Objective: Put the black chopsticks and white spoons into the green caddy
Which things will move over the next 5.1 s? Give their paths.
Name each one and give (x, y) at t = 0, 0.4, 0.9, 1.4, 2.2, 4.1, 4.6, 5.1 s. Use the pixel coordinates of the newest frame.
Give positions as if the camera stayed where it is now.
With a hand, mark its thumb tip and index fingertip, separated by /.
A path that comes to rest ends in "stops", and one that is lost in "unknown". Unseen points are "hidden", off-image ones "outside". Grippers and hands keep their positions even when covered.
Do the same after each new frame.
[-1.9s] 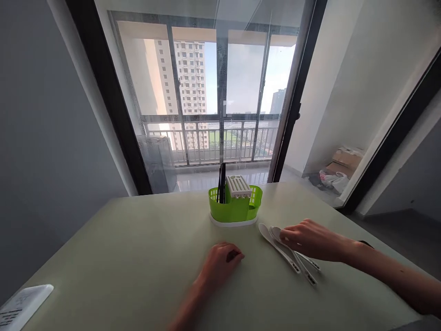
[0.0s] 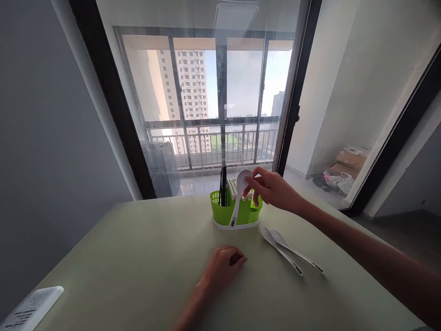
white soup spoon: (239, 196) (228, 189) (224, 205) (224, 205) (224, 201) stops
white soup spoon: (296, 251) (296, 251) hidden hidden (289, 243) (253, 178) (243, 184) (263, 186)
left hand: (244, 259)/(246, 261) (243, 259)/(245, 262) (243, 260)/(245, 263) (243, 260)/(245, 263) (242, 258)/(243, 261) (205, 190)/(196, 191) (218, 191)/(211, 193) (217, 186)/(214, 187)
right hand: (244, 178)/(251, 185) (230, 183)/(231, 184) (229, 201)/(229, 202) (231, 205)/(229, 205) (286, 252)/(287, 242) (282, 280)/(287, 298) unknown

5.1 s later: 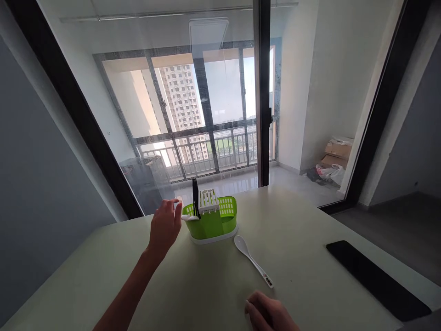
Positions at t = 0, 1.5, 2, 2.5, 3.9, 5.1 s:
green utensil caddy: (212, 221) (212, 221) (212, 221) (212, 221) (244, 207) (239, 204)
white soup spoon: (252, 260) (163, 204) (180, 214) (224, 199) stops
left hand: (180, 207)/(180, 207) (150, 208)/(154, 202) (174, 213)/(179, 212) (173, 233)/(171, 220) (165, 262)/(169, 260) (180, 247)/(182, 249)

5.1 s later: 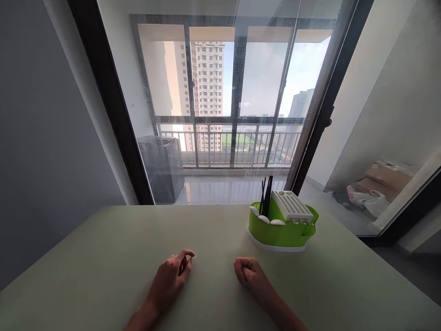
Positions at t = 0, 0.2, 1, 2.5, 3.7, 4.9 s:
green utensil caddy: (283, 227) (283, 227) (283, 227) (283, 227) (283, 227) (268, 228)
right hand: (241, 274)/(244, 280) (241, 273)/(244, 280) (241, 272)/(241, 278) (241, 272)/(242, 279) (319, 239)/(316, 236) (288, 234)/(299, 223)

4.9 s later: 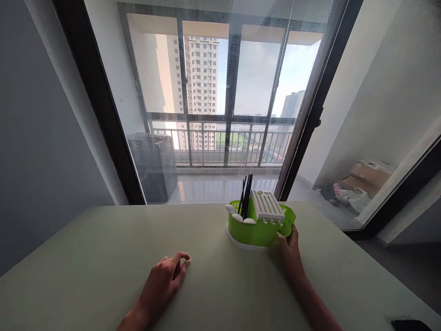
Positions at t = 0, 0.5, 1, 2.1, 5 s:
green utensil caddy: (260, 226) (235, 232) (219, 239) (219, 248) (219, 248)
bunch of black chopsticks: (245, 197) (245, 197) (245, 197) (197, 199) outside
left hand: (188, 264)/(189, 263) (187, 263)/(190, 263) (181, 259)/(185, 257) (212, 189)/(205, 196) (111, 256)/(101, 256)
right hand: (280, 232)/(290, 220) (256, 240)/(264, 220) (243, 250)/(249, 227) (247, 243)/(252, 223) (260, 254)/(260, 240)

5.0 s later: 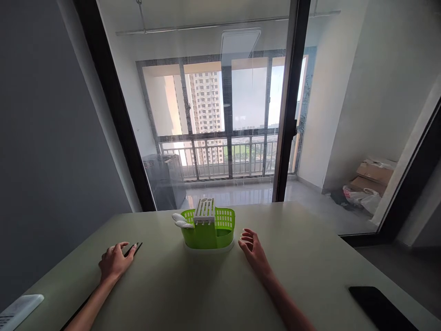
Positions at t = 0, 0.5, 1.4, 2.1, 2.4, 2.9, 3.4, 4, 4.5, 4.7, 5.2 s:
bunch of black chopsticks: (110, 279) (102, 296) stops
white soup spoon: (187, 226) (187, 226) (194, 223) (189, 218) (190, 217) (168, 199) (148, 249) (138, 278) (142, 275) (153, 285) (153, 285)
white soup spoon: (181, 223) hidden hidden hidden hidden (168, 206) (152, 241) (131, 291) (132, 284) (137, 278) (137, 278)
white soup spoon: (178, 218) (178, 218) hidden hidden hidden (169, 218) (134, 273) (110, 306) (109, 303) (117, 295) (117, 295)
left hand: (134, 244)/(128, 245) (185, 220)/(184, 212) (199, 224)/(195, 227) (190, 211)/(184, 217) (194, 209)/(185, 217) (161, 187)/(156, 205) (151, 232)/(131, 248) (153, 257)/(131, 263) (158, 250)/(140, 263) (158, 246)/(141, 259) (218, 225)/(216, 208)

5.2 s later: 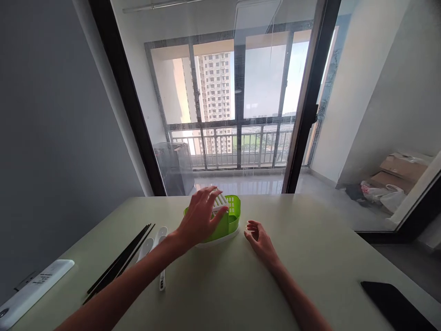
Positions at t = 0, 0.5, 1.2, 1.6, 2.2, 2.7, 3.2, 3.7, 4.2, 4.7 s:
green utensil caddy: (214, 220) (195, 205) (171, 205) (170, 206) (169, 207) stops
left hand: (226, 210)/(225, 194) (200, 204)/(200, 192) (163, 203)/(166, 194) (161, 204)/(163, 191) (159, 206)/(161, 192) (215, 246)/(220, 226) (239, 244)/(244, 244) (233, 247)/(240, 246) (229, 241)/(237, 241) (227, 240)/(236, 240)
right hand: (246, 232)/(248, 223) (246, 232)/(248, 223) (245, 233)/(247, 224) (245, 234)/(247, 225) (246, 235)/(247, 225) (241, 241)/(242, 229) (229, 260)/(224, 260) (227, 266)/(221, 259) (224, 263)/(217, 249) (224, 259)/(218, 247)

